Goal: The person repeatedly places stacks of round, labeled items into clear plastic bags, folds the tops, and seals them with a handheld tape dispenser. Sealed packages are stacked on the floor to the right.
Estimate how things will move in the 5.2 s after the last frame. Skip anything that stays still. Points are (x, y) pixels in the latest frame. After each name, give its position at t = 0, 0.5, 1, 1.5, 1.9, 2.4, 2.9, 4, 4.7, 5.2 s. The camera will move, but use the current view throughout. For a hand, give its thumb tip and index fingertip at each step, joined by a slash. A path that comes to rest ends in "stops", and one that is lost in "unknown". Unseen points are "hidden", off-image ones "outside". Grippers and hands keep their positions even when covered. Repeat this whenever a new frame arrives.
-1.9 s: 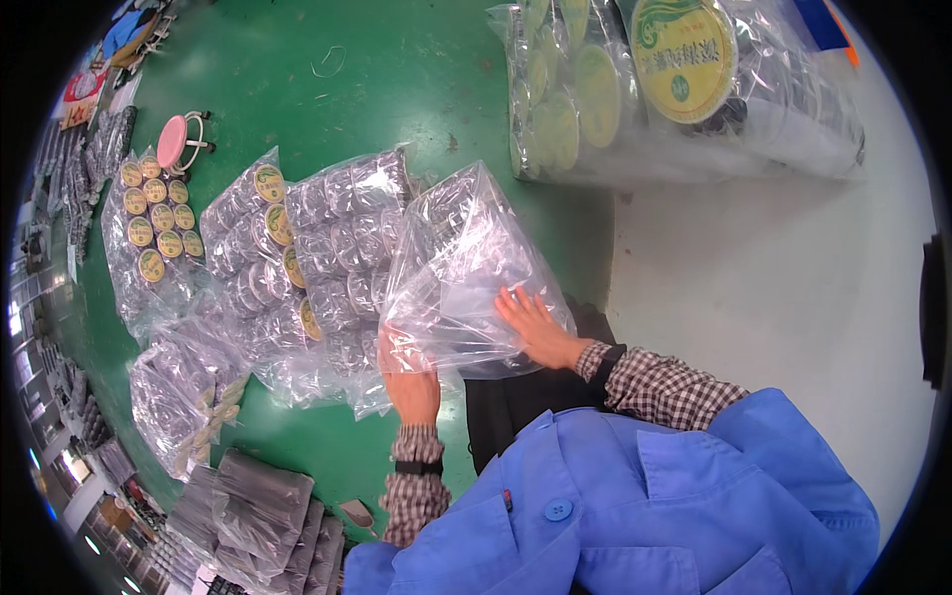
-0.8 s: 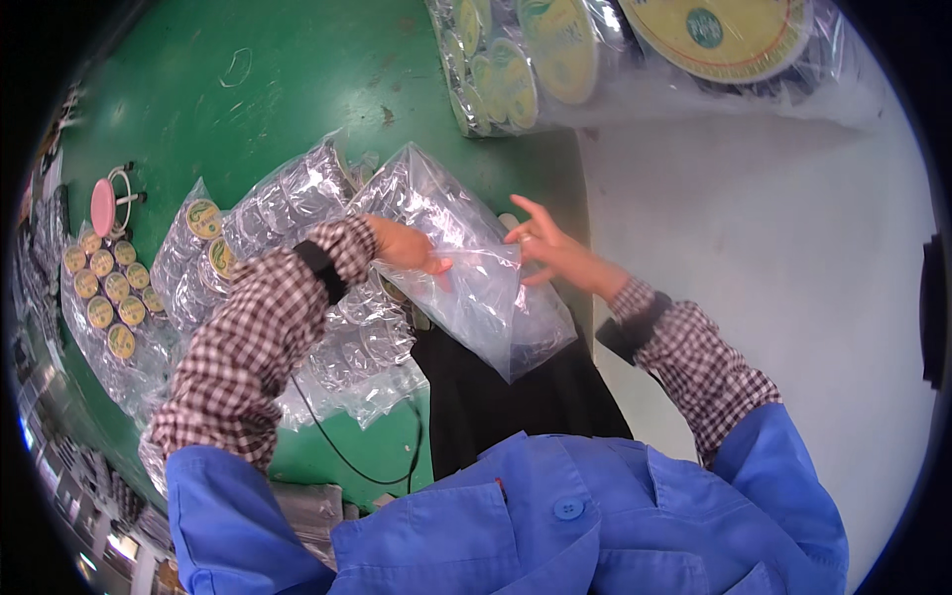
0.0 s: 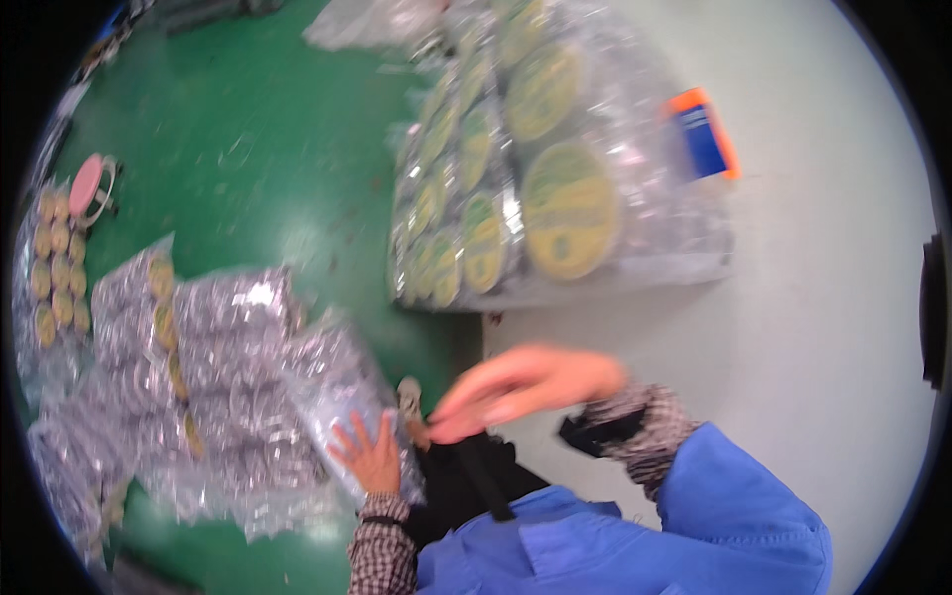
blue and orange tape dispenser: (702, 137) (715, 160) (394, 434) (436, 389) (418, 428) (456, 535) hidden hidden (808, 128) (808, 128)
clear bag of round yellow-labeled packs: (350, 405) (347, 415) (351, 394) (363, 403) (376, 378) (372, 406) (401, 425) (720, 130) (679, 102) (679, 102)
left hand: (391, 438)/(383, 415) (369, 437)/(345, 415) (347, 427)/(351, 433) (332, 427)/(320, 419) (357, 393)/(376, 396) (333, 302)/(322, 299) (340, 360)/(345, 351) (638, 147)/(613, 65) (437, 310)/(440, 292) (271, 481)/(283, 488)
right hand: (494, 406)/(454, 391) (725, 214)/(716, 211) (424, 449)/(418, 421) (421, 400)/(423, 394) (448, 447)/(435, 405) (452, 538)/(467, 519) (462, 477)/(475, 466) unknown

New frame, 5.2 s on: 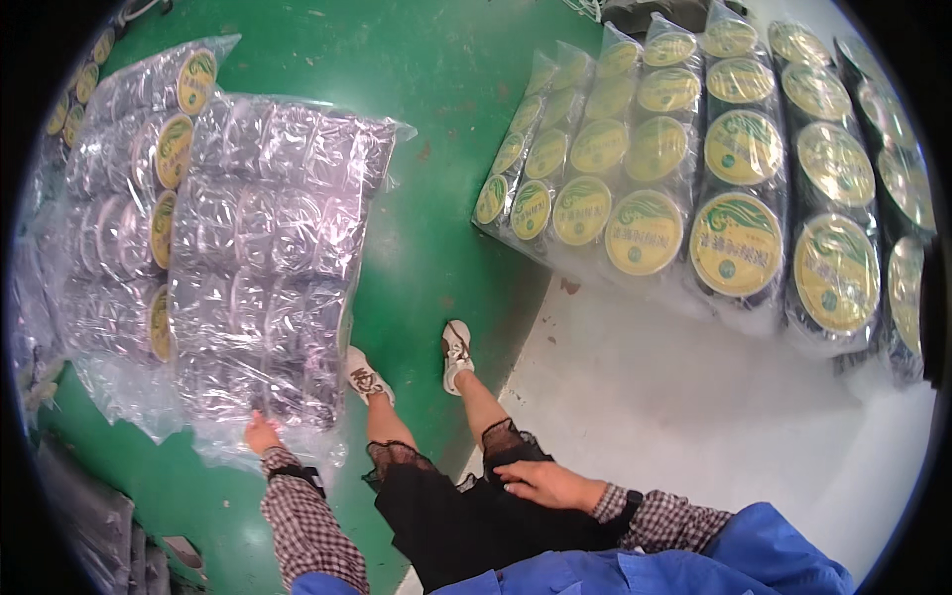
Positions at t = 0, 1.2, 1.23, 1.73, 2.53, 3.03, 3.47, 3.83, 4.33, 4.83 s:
clear bag of round yellow-labeled packs: (268, 268) (497, 340) (502, 341) (517, 386) (607, 429) (587, 368) (556, 358) (496, 348) (530, 373) (473, 347)
left hand: (252, 406)/(266, 418) (540, 393)/(508, 383) (540, 402)/(510, 389) (546, 453)/(538, 492) (197, 487)/(168, 488) (671, 391)/(699, 348) (662, 445)/(655, 408) (470, 472)/(468, 459) (451, 453)/(453, 444) (532, 352)/(554, 324)
right hand: (510, 490)/(499, 473) (661, 381)/(638, 367) (673, 388)/(642, 368) (634, 437)/(623, 419) (724, 414)/(717, 415) (535, 402)/(563, 334) (478, 388)/(497, 323) (482, 348)/(505, 291) (651, 413)/(625, 382) (428, 487)/(483, 426)

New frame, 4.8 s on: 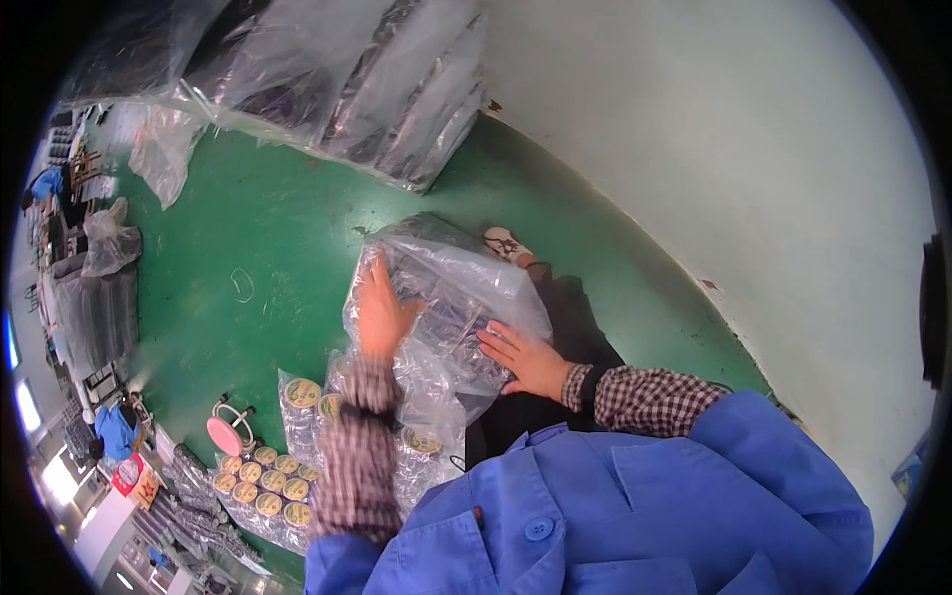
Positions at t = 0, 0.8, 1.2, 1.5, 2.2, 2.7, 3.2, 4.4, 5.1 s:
blue and orange tape dispenser: hidden hidden hidden hidden hidden hidden hidden (429, 311) (487, 192)
clear bag of round yellow-labeled packs: (443, 312) (408, 325) (405, 333) (404, 337) (416, 314) (412, 315) (415, 320) (381, 310) (430, 296)
left hand: (424, 314)/(416, 281) (450, 437)/(444, 415) (427, 405)/(393, 398) (376, 445)/(362, 443) (395, 370)/(411, 357) (344, 339)/(340, 334) (503, 355)/(483, 337) (402, 337)/(407, 319) (426, 318)/(430, 336)
right hand: (506, 395)/(481, 344) (482, 370)/(442, 341) (477, 356)/(441, 332) (476, 356)/(440, 335) (479, 362)/(462, 342) (423, 274)/(425, 292) (426, 264)/(432, 287) (384, 395)/(363, 341) (487, 206)/(477, 186)

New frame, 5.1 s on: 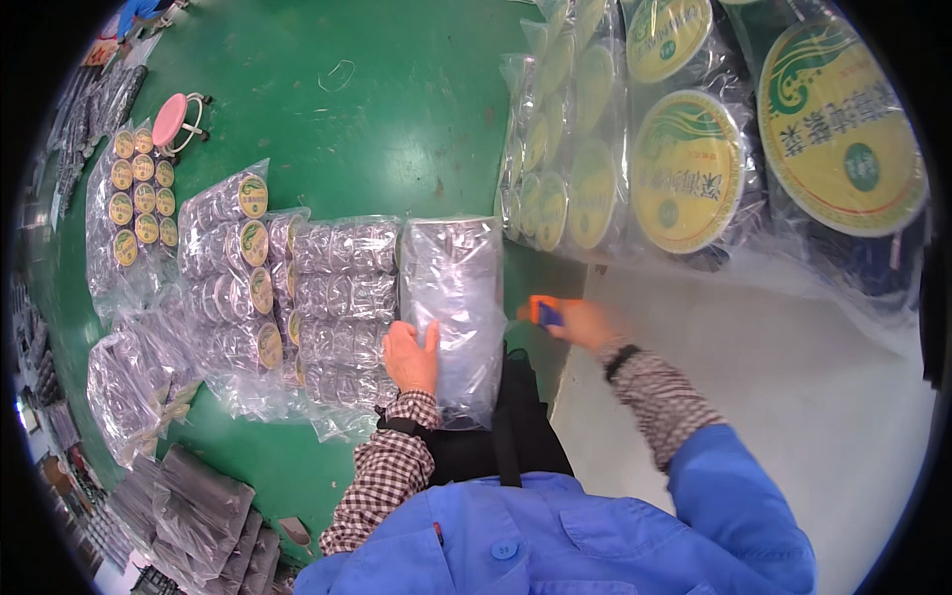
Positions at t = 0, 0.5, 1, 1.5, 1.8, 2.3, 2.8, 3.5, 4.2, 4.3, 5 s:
blue and orange tape dispenser: (544, 312) (499, 358) (471, 470) (531, 407) (538, 333) hidden hidden hidden hidden hidden hidden
clear bag of round yellow-labeled packs: (452, 320) (459, 288) (450, 313) (452, 355) (367, 346) hidden hidden hidden hidden hidden hidden
clear bag of round yellow-labeled packs: (345, 305) (345, 305) (345, 305) (345, 305) (345, 305) (345, 305) (345, 305) (345, 305) (320, 335) (295, 357) (302, 211)
left hand: (431, 326)/(411, 333) (422, 301)/(441, 309) (455, 189)/(440, 189) (409, 262)/(421, 275) (288, 284)/(316, 279) unknown
right hand: (547, 331)/(557, 313) (526, 380)/(529, 339) (467, 477)/(491, 458) (511, 423)/(524, 413) (518, 355)/(525, 325) unknown

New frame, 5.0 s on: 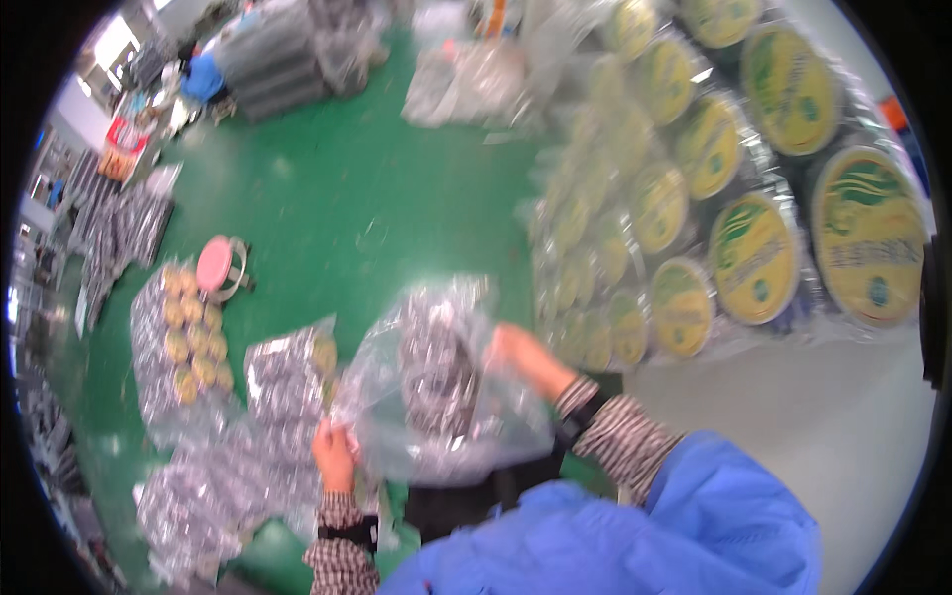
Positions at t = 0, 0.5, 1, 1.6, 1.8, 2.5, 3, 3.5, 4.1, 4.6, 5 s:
clear bag of round yellow-labeled packs: (439, 379) (377, 371) (354, 364) (380, 348) (416, 355) (430, 346) (417, 340) (435, 340) (461, 390) (459, 380) (449, 359)
left hand: (343, 426)/(354, 432) (327, 411)/(309, 384) (390, 363)/(395, 329) (446, 439)/(453, 408) (416, 485)/(421, 459) (322, 357)/(310, 288) (442, 445)/(436, 434) (438, 447)/(438, 445) (448, 349)/(454, 336) (431, 395)/(450, 417) (383, 429)/(412, 425)
right hand: (483, 353)/(485, 344) (515, 365)/(506, 319) (442, 434)/(445, 432) (425, 367)/(424, 339) (439, 465)/(410, 438) (499, 426)/(502, 413) (416, 379)/(400, 349) (521, 350)/(503, 339) (402, 450)/(429, 415) (403, 462)/(435, 430) (431, 455)/(438, 397)

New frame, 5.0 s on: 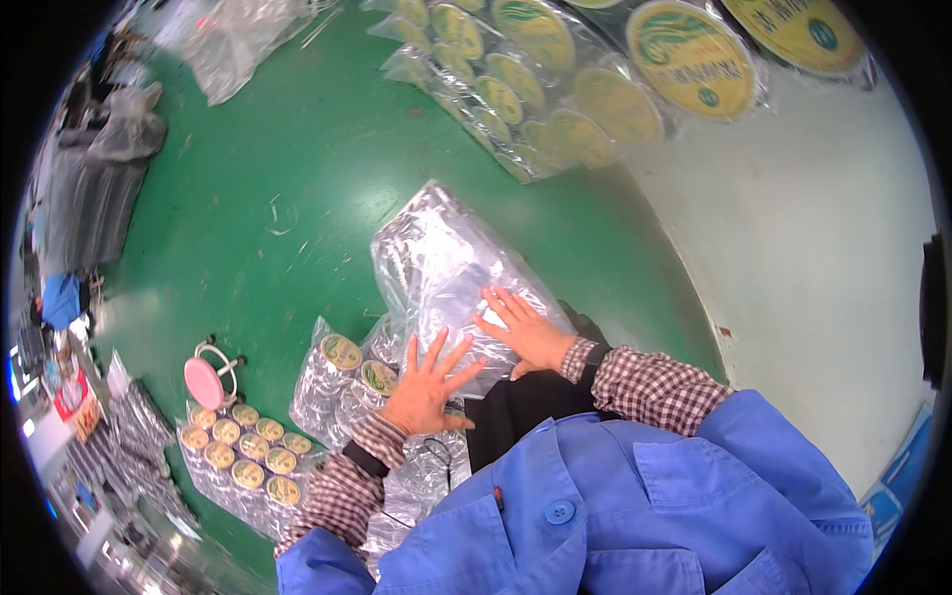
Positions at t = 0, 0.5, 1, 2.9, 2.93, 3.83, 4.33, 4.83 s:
clear bag of round yellow-labeled packs: (461, 283) (433, 297) (441, 288) (444, 287) (441, 289) (442, 293) (434, 297) (442, 288)
left hand: (456, 392)/(478, 365) (433, 331)/(396, 313) (404, 401)/(381, 394) (419, 290)/(402, 282) (410, 289)/(393, 275) (480, 375)/(477, 378) (468, 370)/(443, 350) (490, 366)/(477, 325)
right hand: (515, 370)/(477, 313) (496, 344)/(471, 305) (499, 343)/(467, 307) (469, 288)/(480, 287) (470, 283)/(479, 285) (470, 258)/(470, 265) (474, 299)/(453, 278) (476, 283)/(454, 269)

